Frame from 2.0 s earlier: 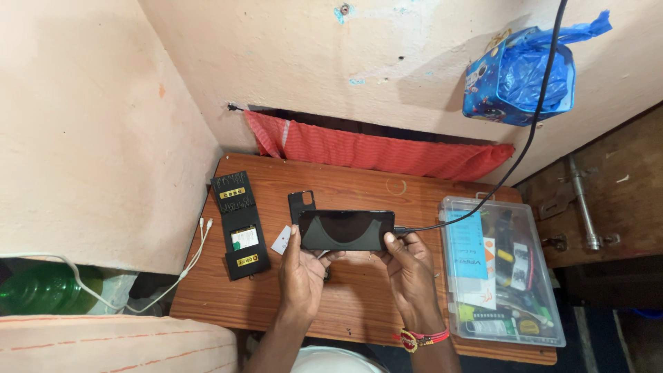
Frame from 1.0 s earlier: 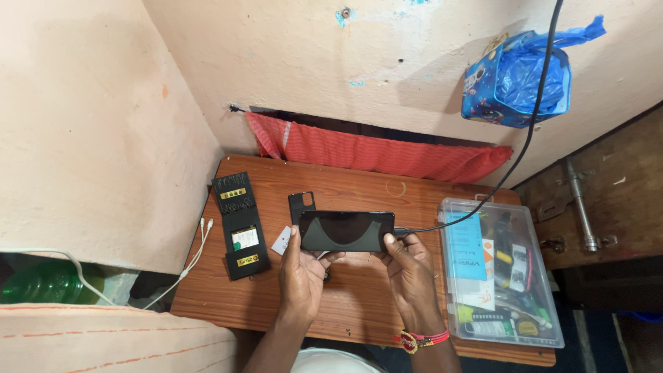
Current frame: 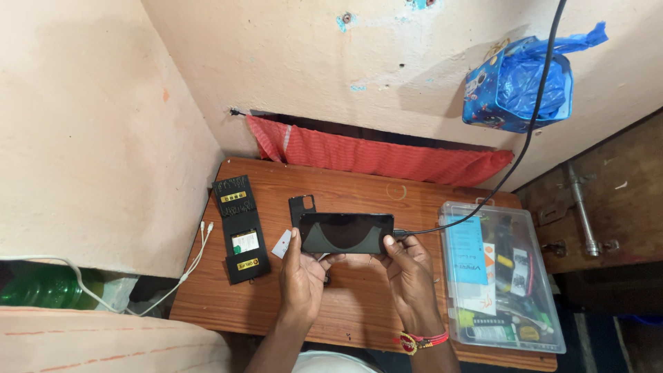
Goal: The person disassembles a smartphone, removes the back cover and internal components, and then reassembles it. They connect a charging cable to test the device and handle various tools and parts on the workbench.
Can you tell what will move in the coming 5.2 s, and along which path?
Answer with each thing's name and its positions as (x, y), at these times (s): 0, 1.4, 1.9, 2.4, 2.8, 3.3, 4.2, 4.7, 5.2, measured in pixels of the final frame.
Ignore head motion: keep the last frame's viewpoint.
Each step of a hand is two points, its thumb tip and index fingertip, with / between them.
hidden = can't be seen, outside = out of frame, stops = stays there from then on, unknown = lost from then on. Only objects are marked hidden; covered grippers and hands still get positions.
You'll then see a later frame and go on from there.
black smartphone: (347, 233) (358, 186) (357, 187) (358, 187) (358, 188) (357, 189) (351, 196) stops
black charging cable: (527, 142) (556, 118) (543, 133) stops
left hand: (292, 231)/(320, 224) (303, 168)/(336, 177) (302, 168)/(335, 176) (304, 166)/(336, 176) (302, 168)/(335, 175) (301, 170)/(333, 176) (295, 178)/(328, 180) stops
right hand: (390, 237)/(389, 234) (401, 193)/(402, 189) (400, 193)/(399, 188) (402, 194)/(400, 189) (401, 195)/(401, 189) (401, 194)/(400, 190) (396, 200)/(395, 193) stops

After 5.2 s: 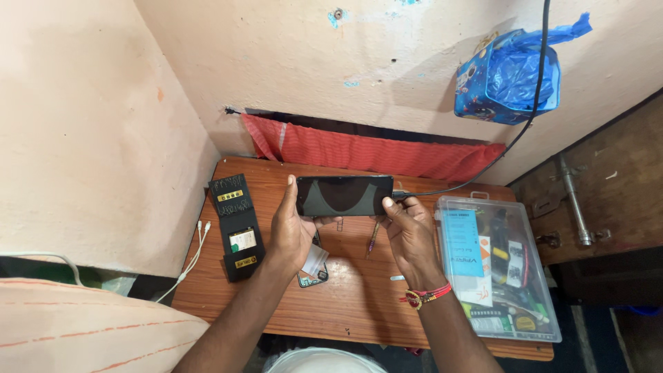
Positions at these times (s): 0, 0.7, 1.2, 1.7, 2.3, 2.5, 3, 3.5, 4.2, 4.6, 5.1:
black smartphone: (344, 196) (339, 194) (326, 199) (317, 192) (317, 193) (320, 195) (314, 193) (315, 193) (316, 192) stops
black charging cable: (528, 124) (534, 125) (521, 132) (518, 128) (526, 132) (529, 134) (537, 135) (522, 133) (525, 133) stops
left hand: (288, 179)/(323, 181) (362, 215)/(356, 189) (363, 204)/(358, 194) (355, 198)/(346, 184) (356, 204)/(348, 192) (359, 206)/(352, 195) (348, 200)/(341, 187) (349, 201)/(345, 190) (353, 199)/(348, 189) (353, 200)/(346, 186) (361, 203)/(354, 194)
right hand: (389, 199)/(387, 194) (386, 202)/(386, 197) (374, 206)/(373, 205) (380, 214)/(393, 203) (368, 211)/(374, 198) (371, 212)/(376, 201) (382, 210)/(389, 199) (378, 214)/(379, 198) stops

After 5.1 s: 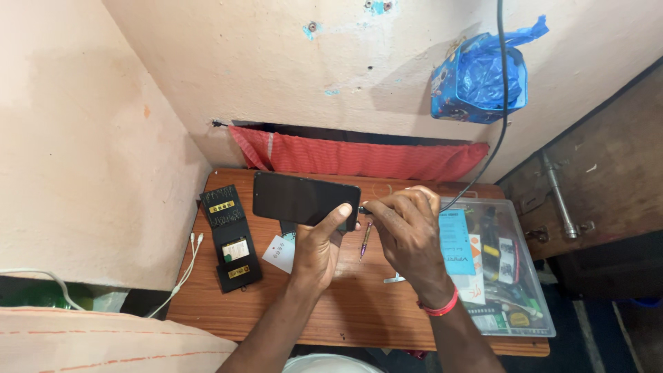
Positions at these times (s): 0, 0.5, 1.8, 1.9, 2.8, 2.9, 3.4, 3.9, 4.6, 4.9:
black smartphone: (307, 201) (307, 213) (315, 214) stops
black charging cable: (503, 132) (475, 129) (480, 127) (480, 127) (482, 127) (482, 125) (487, 124) stops
left hand: (347, 207)/(340, 199) (348, 217)/(339, 202) (356, 223)/(351, 207) (357, 223)/(352, 209) (356, 225)/(352, 209) (356, 225)/(352, 210) (356, 225)/(354, 213) (355, 225)/(349, 214) (356, 226)/(353, 221) (357, 225)/(353, 220)
right hand: (368, 216)/(367, 203) (355, 242)/(365, 192) (352, 235)/(358, 186) (353, 236)/(359, 187) (353, 237)/(359, 189) (352, 237)/(358, 190) (351, 240)/(360, 192) (372, 236)/(387, 201) (388, 233)/(393, 216) (391, 233)/(393, 219)

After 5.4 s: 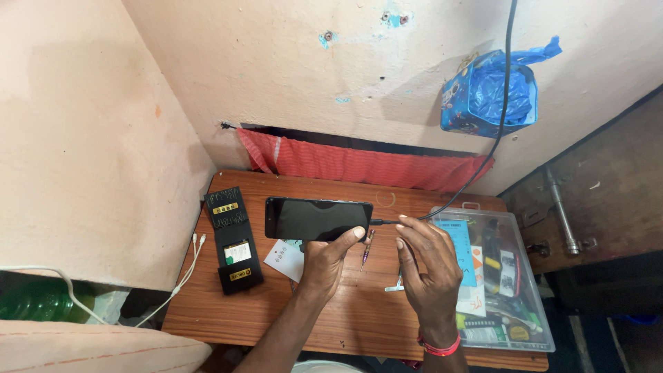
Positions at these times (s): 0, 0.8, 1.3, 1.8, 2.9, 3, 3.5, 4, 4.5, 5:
black smartphone: (318, 220) (319, 219) (318, 221) (316, 224) (316, 228) (317, 228) (320, 226) (319, 224) (319, 225) (274, 227)
black charging cable: (499, 135) (498, 136) (503, 133) (501, 142) (501, 146) (501, 147) (508, 137) (505, 132) (525, 126) (451, 69)
left hand: (361, 232)/(358, 225) (361, 231)/(360, 227) (362, 232)/(358, 224) (361, 235)/(359, 227) (358, 240)/(355, 227) (358, 240)/(355, 229) (361, 240)/(360, 229) (358, 240)/(356, 234) (359, 240)/(354, 231) (314, 235)/(312, 226)
right hand: (396, 241)/(399, 229) (395, 241)/(396, 229) (395, 242)/(396, 230) (392, 244)/(394, 232) (383, 247)/(390, 226) (383, 247)/(390, 227) (375, 243)/(377, 224) (370, 236)/(373, 224) (372, 233)/(378, 227) (360, 226)/(358, 209)

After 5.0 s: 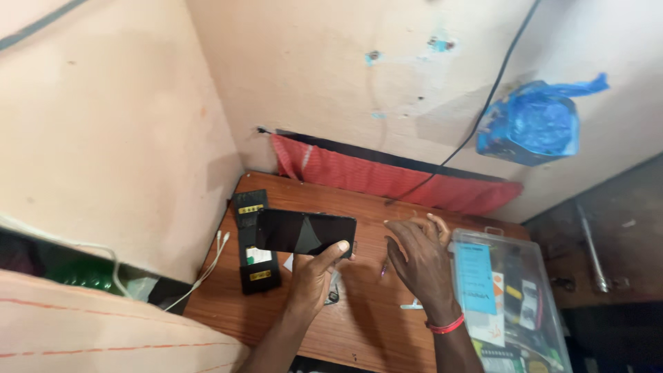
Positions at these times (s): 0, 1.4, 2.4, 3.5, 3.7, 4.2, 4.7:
black smartphone: (306, 233) (193, 255) (332, 213) (376, 228) stops
white multi-connector charging cable: (168, 308) (76, 270) (242, 272) (284, 286) (285, 286) (288, 289) (289, 290)
left hand: (344, 246)/(343, 237) (231, 254)/(228, 247) (365, 237)/(362, 226) (406, 260)/(404, 247) (406, 260)/(405, 246) (401, 256)/(401, 247) (405, 263)/(404, 248)
right hand: (388, 242)/(388, 225) (218, 239)/(222, 236) (390, 256)/(388, 248) (423, 278)/(421, 276) stops

